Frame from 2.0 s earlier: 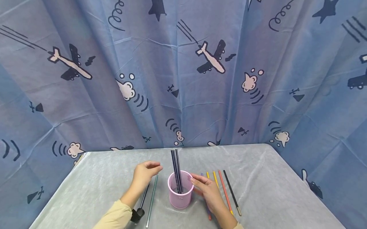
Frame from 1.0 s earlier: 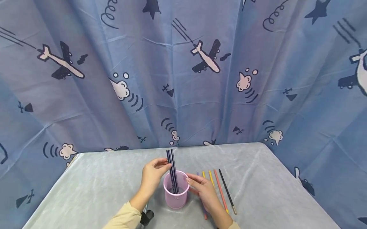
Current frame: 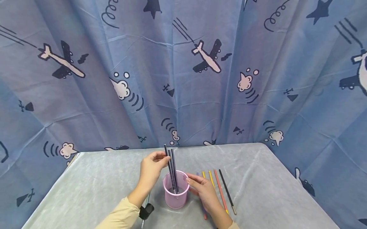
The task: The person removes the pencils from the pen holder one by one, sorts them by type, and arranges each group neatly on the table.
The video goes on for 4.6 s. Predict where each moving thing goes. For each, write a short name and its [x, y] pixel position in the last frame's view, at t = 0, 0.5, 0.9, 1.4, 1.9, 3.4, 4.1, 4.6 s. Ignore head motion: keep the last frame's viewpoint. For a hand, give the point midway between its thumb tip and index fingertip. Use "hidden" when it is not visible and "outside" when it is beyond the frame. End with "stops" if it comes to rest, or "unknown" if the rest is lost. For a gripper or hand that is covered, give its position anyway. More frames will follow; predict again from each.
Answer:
dark blue patterned pencil: [170, 169] [164, 162] [157, 159] [145, 163] [142, 171] [133, 193] [130, 198] [130, 200]
left hand: [175, 155] [167, 149] [158, 146] [148, 149] [148, 155] [146, 175] [144, 181] [143, 183]

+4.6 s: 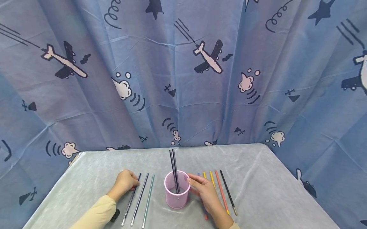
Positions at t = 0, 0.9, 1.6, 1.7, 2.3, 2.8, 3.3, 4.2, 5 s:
dark blue patterned pencil: [174, 173] [174, 173] [174, 173] [174, 173] [172, 172] [167, 165] [159, 161] [137, 165] [129, 180]
left hand: [144, 183] [170, 164] [180, 162] [180, 162] [178, 161] [171, 153] [161, 148] [142, 151] [141, 164]

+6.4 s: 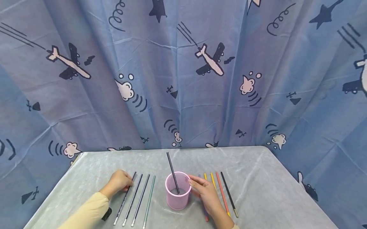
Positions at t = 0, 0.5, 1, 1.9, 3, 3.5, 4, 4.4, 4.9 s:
dark navy pencil: [173, 174] [173, 174] [173, 174] [173, 174] [172, 172] [153, 159] [132, 165] [123, 176] [118, 188]
left hand: [139, 184] [139, 184] [142, 175] [172, 163] [178, 161] [156, 148] [137, 149] [134, 160] [132, 171]

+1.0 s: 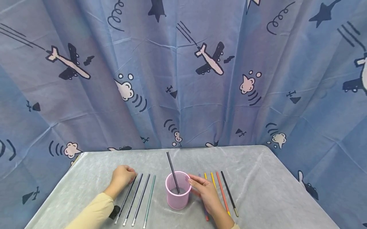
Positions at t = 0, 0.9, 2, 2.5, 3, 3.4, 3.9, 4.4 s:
dark navy pencil: [173, 174] [173, 174] [173, 172] [154, 159] [132, 165] [123, 176] [119, 188] [118, 195]
left hand: [143, 174] [172, 163] [178, 161] [156, 148] [137, 149] [135, 160] [133, 171] [133, 179]

